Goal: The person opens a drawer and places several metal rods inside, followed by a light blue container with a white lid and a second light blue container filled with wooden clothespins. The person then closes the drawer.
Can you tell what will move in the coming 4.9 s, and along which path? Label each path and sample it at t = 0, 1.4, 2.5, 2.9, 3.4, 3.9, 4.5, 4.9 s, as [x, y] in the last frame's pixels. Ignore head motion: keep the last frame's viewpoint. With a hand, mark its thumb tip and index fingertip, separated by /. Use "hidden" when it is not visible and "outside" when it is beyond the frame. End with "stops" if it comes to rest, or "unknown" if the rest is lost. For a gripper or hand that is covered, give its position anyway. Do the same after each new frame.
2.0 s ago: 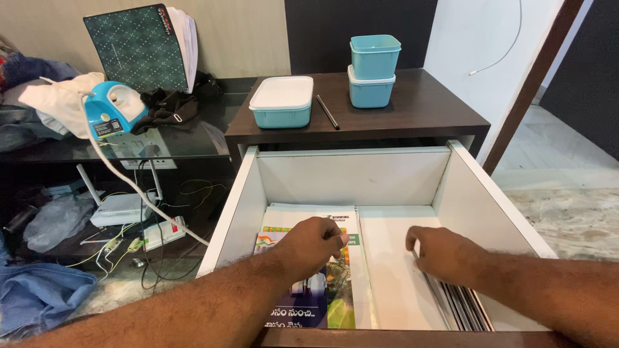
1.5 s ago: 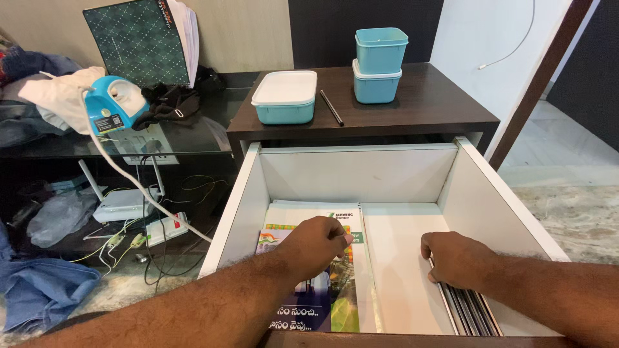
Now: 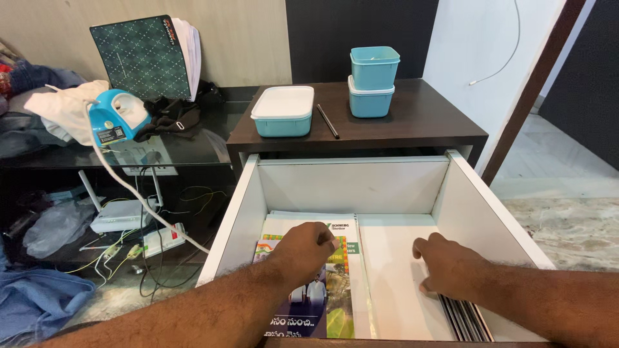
metal rod: [328, 121] [328, 121] [347, 124] [366, 134] [381, 189] [401, 217] [421, 252] [422, 273]
left hand: [336, 243]/[330, 249] [328, 216]/[304, 186] [328, 218]/[308, 192] [327, 218]/[311, 192] [327, 225]/[313, 201] [325, 230]/[314, 208] stops
right hand: [423, 291]/[421, 260] [343, 165]/[336, 136] [371, 143]/[367, 141] [385, 169]/[381, 154] [378, 206]/[388, 212] [396, 232]/[411, 174] [417, 267]/[422, 198] [427, 287]/[416, 218]

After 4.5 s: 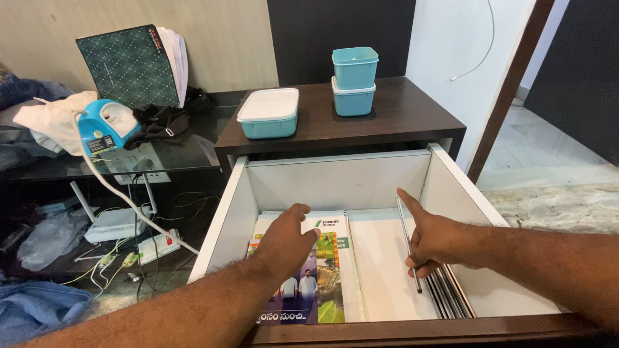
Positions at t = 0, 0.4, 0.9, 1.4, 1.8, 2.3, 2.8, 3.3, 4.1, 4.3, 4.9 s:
metal rod: [409, 245] [409, 264] [396, 259] [415, 267] [417, 280] [419, 288] stops
left hand: [316, 232]/[304, 212] [318, 231]/[306, 211] [318, 232]/[308, 211] [318, 232]/[308, 212] [318, 232]/[308, 212] [318, 232]/[308, 212] [317, 231]/[307, 212] [314, 232]/[303, 213] [296, 225]/[286, 205] [294, 217]/[284, 201] [251, 137]/[243, 136]
right hand: [405, 259]/[408, 192] [415, 277]/[404, 212] [408, 271]/[398, 261] [412, 269]/[415, 223] [415, 290]/[403, 241] [421, 303]/[407, 259] [428, 317]/[414, 259] [430, 317]/[414, 256] [396, 270]/[392, 243] [393, 269]/[385, 244] [374, 259]/[364, 239]

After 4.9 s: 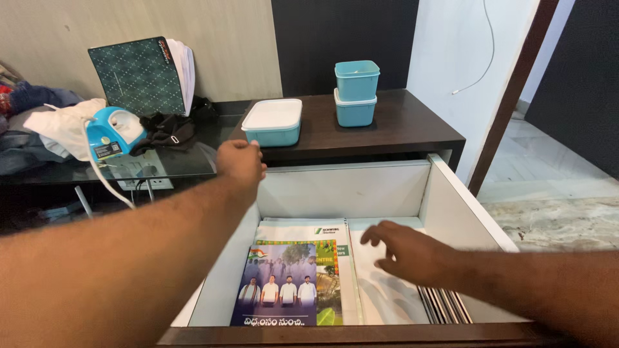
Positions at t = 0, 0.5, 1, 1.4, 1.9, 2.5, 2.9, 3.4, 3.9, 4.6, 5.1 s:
wide flat blue container with white lid: [273, 122] [276, 122] [283, 124] [287, 136] [310, 163] [351, 216] [362, 224] [391, 225] [392, 225] stops
left hand: [257, 144]/[250, 143] [253, 125]/[246, 132] [256, 132]/[260, 139] [252, 150]/[257, 150] [259, 168]/[267, 173] [302, 201]/[309, 209] [326, 230]/[312, 222] [338, 250]/[322, 233] [338, 249]/[323, 237] [336, 250]/[323, 239] [334, 253]/[321, 239]
right hand: [377, 266]/[367, 246] [325, 163]/[323, 143] [304, 155]/[312, 138] [310, 151]/[320, 141] [346, 144]/[343, 162] [390, 206]/[386, 235] [401, 215]/[398, 242] [424, 221]/[419, 245] [428, 222]/[424, 241] [413, 232]/[422, 245] [407, 250]/[426, 233]

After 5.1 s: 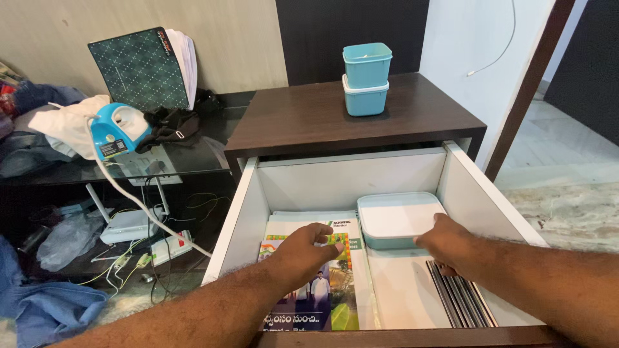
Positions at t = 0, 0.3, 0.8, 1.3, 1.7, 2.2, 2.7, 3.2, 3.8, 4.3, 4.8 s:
open blue container of wooden clothespins: [368, 65] [368, 65] [368, 65] [368, 65] [368, 65] [361, 64] [365, 68] [365, 95] [368, 184] [390, 241] [400, 270]
left hand: [340, 246]/[326, 232] [334, 241]/[319, 222] [324, 222]/[312, 211] [329, 154]/[320, 148] [347, 104]/[336, 102] [360, 82]/[337, 77] [358, 81]/[342, 81] [350, 96]/[346, 106] [354, 198]/[340, 176] [374, 251]/[351, 216] [382, 284]/[364, 244]
right hand: [416, 241]/[435, 223] [411, 234]/[423, 220] [378, 151]/[378, 150] [378, 106]/[378, 107] [385, 84]/[391, 83] [372, 76]/[380, 68] [374, 74]/[377, 75] [394, 84]/[390, 94] [394, 185]/[386, 183] [404, 220]/[405, 228] [415, 246]/[412, 249]

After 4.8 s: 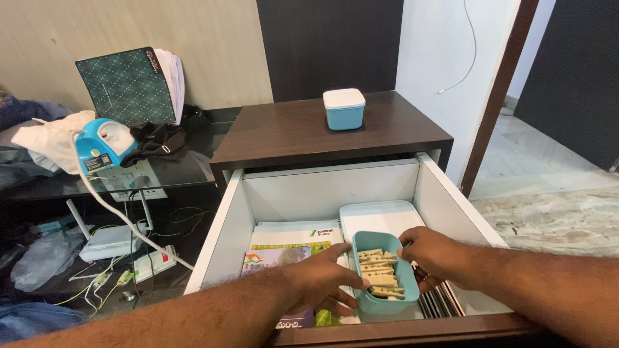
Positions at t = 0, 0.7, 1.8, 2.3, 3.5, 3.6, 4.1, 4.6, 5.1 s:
open blue container of wooden clothespins: [383, 273] [392, 299] [393, 300] [395, 310] [388, 296] stops
left hand: [366, 286]/[350, 249] [372, 300]/[357, 284] [369, 295]/[349, 275] [371, 305]/[354, 289] [333, 230]/[334, 223] [330, 219]/[330, 212] [331, 146]/[327, 140] [338, 117]/[322, 107] [341, 116]/[329, 107]
right hand: [398, 250]/[396, 253] [411, 280]/[406, 274] [406, 275]/[408, 272] [394, 270]/[406, 290] [378, 225]/[376, 229] [373, 205]/[369, 209] [371, 139]/[367, 134] [363, 111]/[367, 93] [363, 121]/[359, 100]

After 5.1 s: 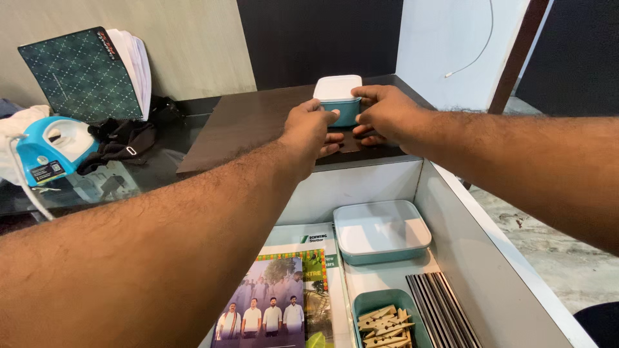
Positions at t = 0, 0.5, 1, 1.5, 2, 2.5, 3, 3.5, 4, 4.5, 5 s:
small blue container with white lid: [339, 100] [339, 105] [341, 102] [328, 128] [336, 161] [352, 237] [358, 257] [363, 261] [375, 260] [385, 247] [381, 244]
left hand: [334, 116]/[320, 103] [334, 126]/[320, 118] [323, 134]/[318, 129] [312, 120]/[320, 143] [311, 166]/[313, 176] [314, 236]/[314, 237] [318, 258]/[314, 261] [322, 257]/[322, 263] [338, 274]/[329, 265] [353, 255]/[347, 252] [353, 255]/[346, 247]
right hand: [362, 120]/[356, 94] [352, 122]/[351, 96] [352, 110]/[359, 100] [328, 136]/[337, 126] [327, 188]/[339, 177] [389, 211]/[390, 221] [393, 240]/[395, 255] [393, 245]/[395, 259] [409, 240]/[410, 256] [425, 229]/[418, 248] [419, 229]/[412, 245]

